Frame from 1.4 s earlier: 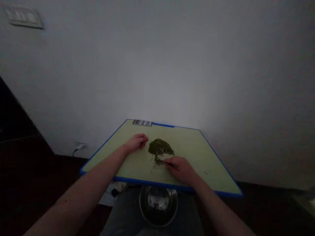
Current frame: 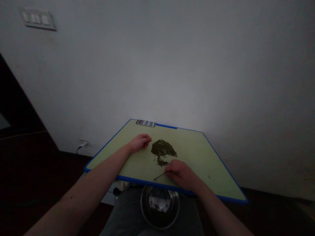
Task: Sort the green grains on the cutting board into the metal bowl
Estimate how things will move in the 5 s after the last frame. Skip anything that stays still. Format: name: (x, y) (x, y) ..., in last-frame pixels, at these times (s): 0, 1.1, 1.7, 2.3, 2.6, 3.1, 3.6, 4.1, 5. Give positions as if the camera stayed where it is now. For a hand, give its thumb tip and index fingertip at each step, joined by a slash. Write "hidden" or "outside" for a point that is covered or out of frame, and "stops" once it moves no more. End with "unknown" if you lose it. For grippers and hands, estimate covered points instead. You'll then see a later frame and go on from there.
small knife with dark handle: (163, 174) (169, 173) (172, 178) (183, 164) (179, 161) (179, 163) (178, 164) (179, 167) (171, 172)
right hand: (168, 173)/(166, 175) (174, 175)/(171, 175) (178, 180)/(174, 180) (186, 168)/(183, 164) (182, 164)/(179, 160) (183, 167)/(179, 163) (181, 168)/(177, 163) (183, 170)/(179, 166) (176, 176)/(170, 171)

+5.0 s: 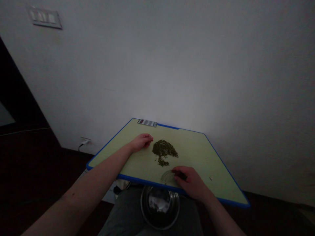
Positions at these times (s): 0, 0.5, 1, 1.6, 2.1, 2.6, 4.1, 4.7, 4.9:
small knife with dark handle: (173, 172) (174, 174) (178, 167) (179, 163) (178, 163) (178, 163) (174, 175) (176, 169) (176, 165)
right hand: (177, 177)/(172, 172) (179, 179)/(174, 175) (182, 171)/(178, 166) (183, 167)/(180, 163) (182, 168)/(178, 164) (181, 168)/(177, 163) (179, 179)/(173, 174) (180, 174)/(175, 169) (180, 170)/(175, 165)

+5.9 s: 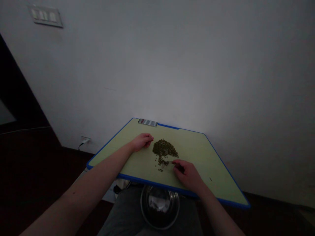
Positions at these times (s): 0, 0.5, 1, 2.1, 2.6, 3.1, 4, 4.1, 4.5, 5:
small knife with dark handle: (173, 163) (174, 167) (174, 171) (176, 166) (172, 167) (172, 165) (170, 171) (170, 171) (172, 168) (171, 172)
right hand: (177, 169)/(172, 163) (178, 172)/(174, 166) (179, 176)/(173, 170) (180, 171)/(176, 166) (177, 171)/(172, 165) (176, 170)/(171, 164) (175, 177)/(170, 172) (175, 177)/(170, 171) (176, 174)/(172, 168) (175, 177)/(171, 173)

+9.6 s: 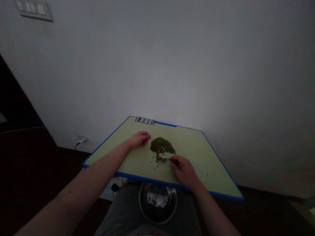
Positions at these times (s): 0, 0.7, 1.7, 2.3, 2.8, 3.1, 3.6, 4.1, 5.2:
small knife with dark handle: (169, 159) (168, 160) (167, 165) (168, 166) (169, 167) (167, 162) (164, 164) (164, 166) (168, 159)
right hand: (174, 164)/(170, 160) (173, 164)/(169, 160) (172, 169)/(167, 165) (172, 172)/(168, 169) (173, 173)/(169, 169) (172, 168)/(168, 163) (168, 168)/(163, 162) (169, 170)/(163, 166) (172, 164)/(167, 159)

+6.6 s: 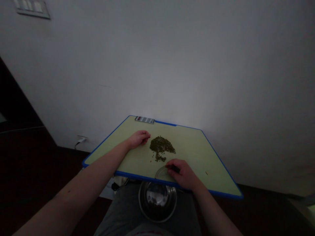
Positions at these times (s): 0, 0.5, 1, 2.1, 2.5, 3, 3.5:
small knife with dark handle: (166, 167) (167, 163) (171, 158) (167, 162) (167, 165) (168, 168) (168, 168)
right hand: (171, 172)/(166, 167) (171, 168)/(167, 163) (174, 163)/(171, 160) (171, 167)/(167, 163) (172, 171)/(167, 166) (173, 173)/(169, 171) (173, 174)/(169, 171)

